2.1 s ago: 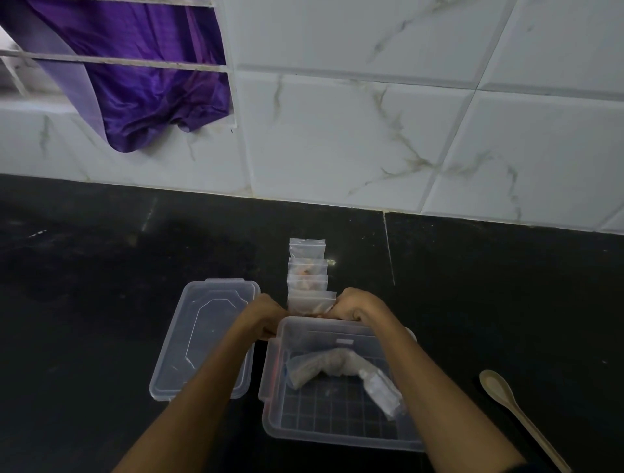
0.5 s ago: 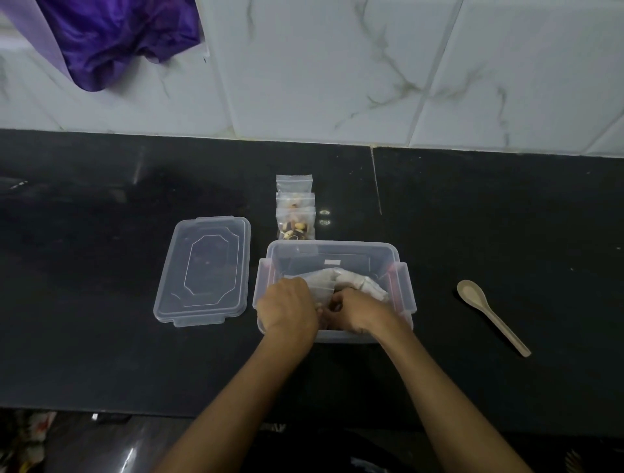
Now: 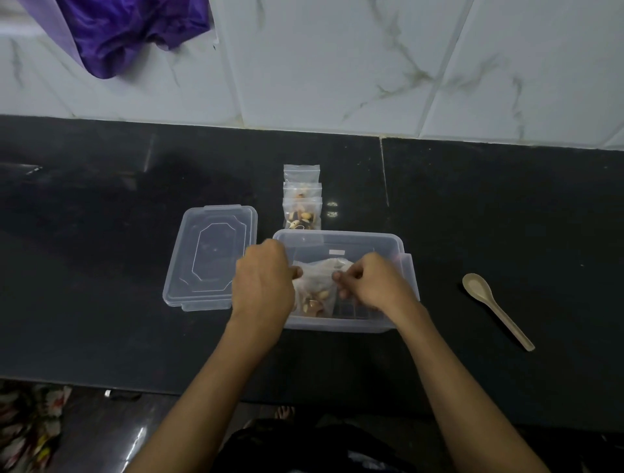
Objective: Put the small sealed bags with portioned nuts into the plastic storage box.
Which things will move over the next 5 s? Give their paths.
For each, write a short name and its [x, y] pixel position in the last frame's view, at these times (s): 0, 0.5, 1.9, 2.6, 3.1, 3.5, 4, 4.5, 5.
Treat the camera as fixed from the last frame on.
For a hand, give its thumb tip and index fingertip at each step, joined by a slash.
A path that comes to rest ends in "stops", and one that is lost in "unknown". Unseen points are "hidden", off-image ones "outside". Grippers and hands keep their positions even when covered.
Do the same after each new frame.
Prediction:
small zip bags of nuts: [302, 211] [302, 211] [310, 198] [355, 295] [354, 294] [355, 301] [354, 313] stops
small zip bag of nuts: [301, 177] [301, 177] [301, 177] [301, 177] [301, 177] [301, 177] [301, 177] [304, 185] [304, 154]
left hand: [302, 264]/[287, 263] [285, 196]/[273, 188] [296, 185]/[302, 184] [352, 291]/[347, 282] [349, 289]/[336, 285] [342, 281]/[337, 282] [291, 188]/[288, 183] [299, 183]/[294, 186] [294, 156]/[292, 146]
right hand: [333, 270]/[339, 286] [323, 200]/[322, 196] [314, 193]/[312, 195] [360, 299]/[359, 290] [367, 276]/[378, 264] [375, 282]/[380, 276] [351, 186]/[350, 183] [309, 184]/[312, 192] [313, 154]/[320, 144]

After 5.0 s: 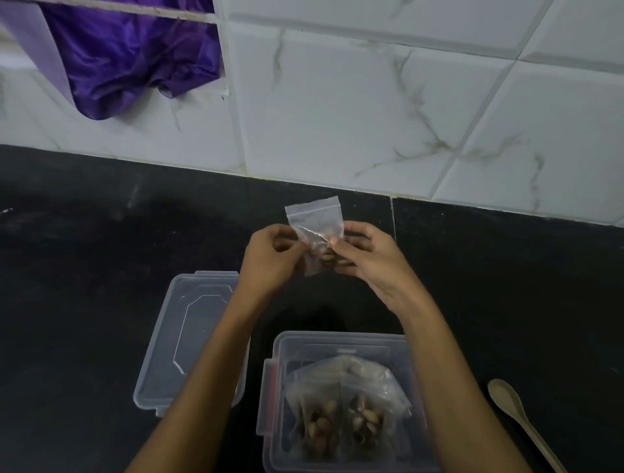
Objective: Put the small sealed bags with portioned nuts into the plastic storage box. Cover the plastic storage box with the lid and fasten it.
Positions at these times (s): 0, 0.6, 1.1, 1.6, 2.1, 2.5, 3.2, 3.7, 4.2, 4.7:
small zip bag of nuts: [317, 235] [361, 389] [355, 390] [346, 386] [329, 388] [329, 388] [329, 388] [329, 388] hidden hidden
clear plastic lid: [193, 337] [193, 337] [193, 337] [193, 337] [193, 337] [193, 337] [200, 345] [217, 318] [347, 398] [358, 396]
left hand: [307, 240]/[305, 226] [326, 400]/[324, 403] [348, 406]/[347, 357] [337, 397]/[336, 363] [302, 366]/[307, 344] [145, 387]/[96, 371] [223, 407]/[126, 407] [188, 431]/[111, 350] [285, 407]/[275, 344] [289, 371]/[267, 331]
right hand: [329, 240]/[335, 225] [386, 381]/[373, 370] [378, 391]/[367, 363] [360, 385]/[366, 369] [373, 379]/[365, 362] [267, 285]/[251, 288] [227, 281]/[230, 269] [255, 238]/[275, 227] [417, 361]/[430, 365] [432, 372]/[442, 353]

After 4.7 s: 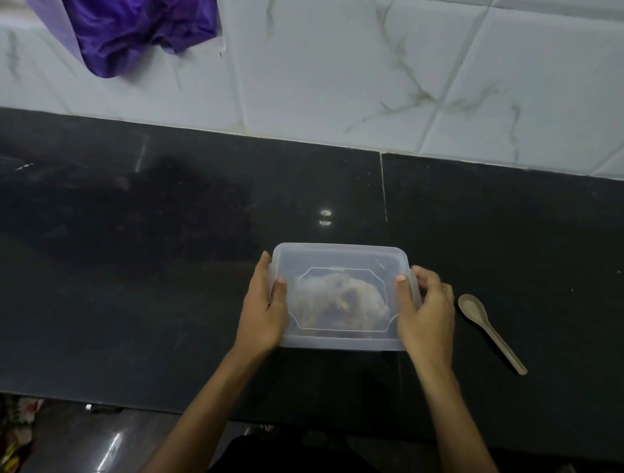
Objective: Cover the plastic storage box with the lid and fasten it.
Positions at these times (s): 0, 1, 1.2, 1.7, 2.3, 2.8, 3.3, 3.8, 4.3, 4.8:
clear plastic lid: [342, 295] [339, 296] [340, 296] [340, 296] [340, 296] [341, 295] [341, 297] [327, 245] [315, 176] [307, 185]
clear plastic storage box with red latches: [342, 301] [342, 301] [342, 301] [342, 301] [342, 302] [342, 302] [341, 303] [327, 250] [315, 182] [307, 191]
left hand: [284, 273]/[265, 246] [283, 280]/[250, 283] [284, 279]/[236, 270] [279, 279]/[259, 267] [281, 276]/[270, 268] [285, 275]/[269, 263] [282, 295]/[300, 287] [253, 248]/[279, 246] [303, 220]/[300, 222] [309, 216]/[307, 223]
right hand: [403, 273]/[414, 263] [398, 275]/[410, 268] [397, 275]/[411, 268] [396, 275]/[394, 301] [402, 274]/[414, 282] [389, 281]/[411, 261] [395, 303]/[395, 276] [385, 232]/[384, 218] [336, 124]/[340, 121] [316, 142]/[319, 141]

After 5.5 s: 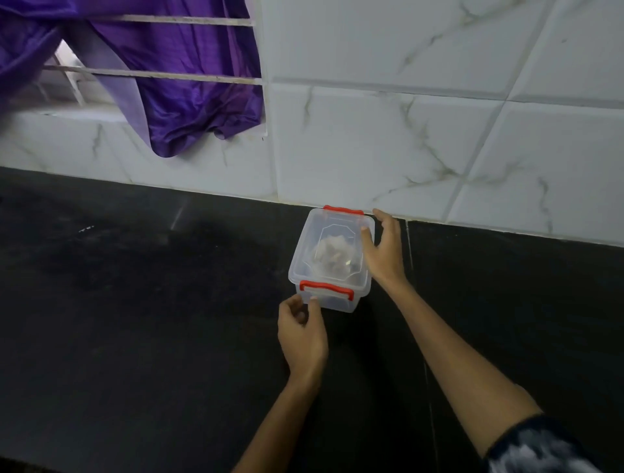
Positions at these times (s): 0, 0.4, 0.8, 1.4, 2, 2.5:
beige spoon: [553, 440] [553, 440] [553, 440] [553, 441] [409, 288] [383, 279]
left hand: [315, 297]/[305, 292] [366, 349]/[343, 312] [393, 374]/[364, 328] [391, 396]/[355, 337] [353, 356]/[327, 310] [337, 339]/[313, 297]
right hand: [363, 226]/[373, 210] [417, 343]/[420, 318] [555, 442]/[565, 415] [555, 448]/[552, 434] [409, 294]/[406, 292] [390, 282]/[385, 283]

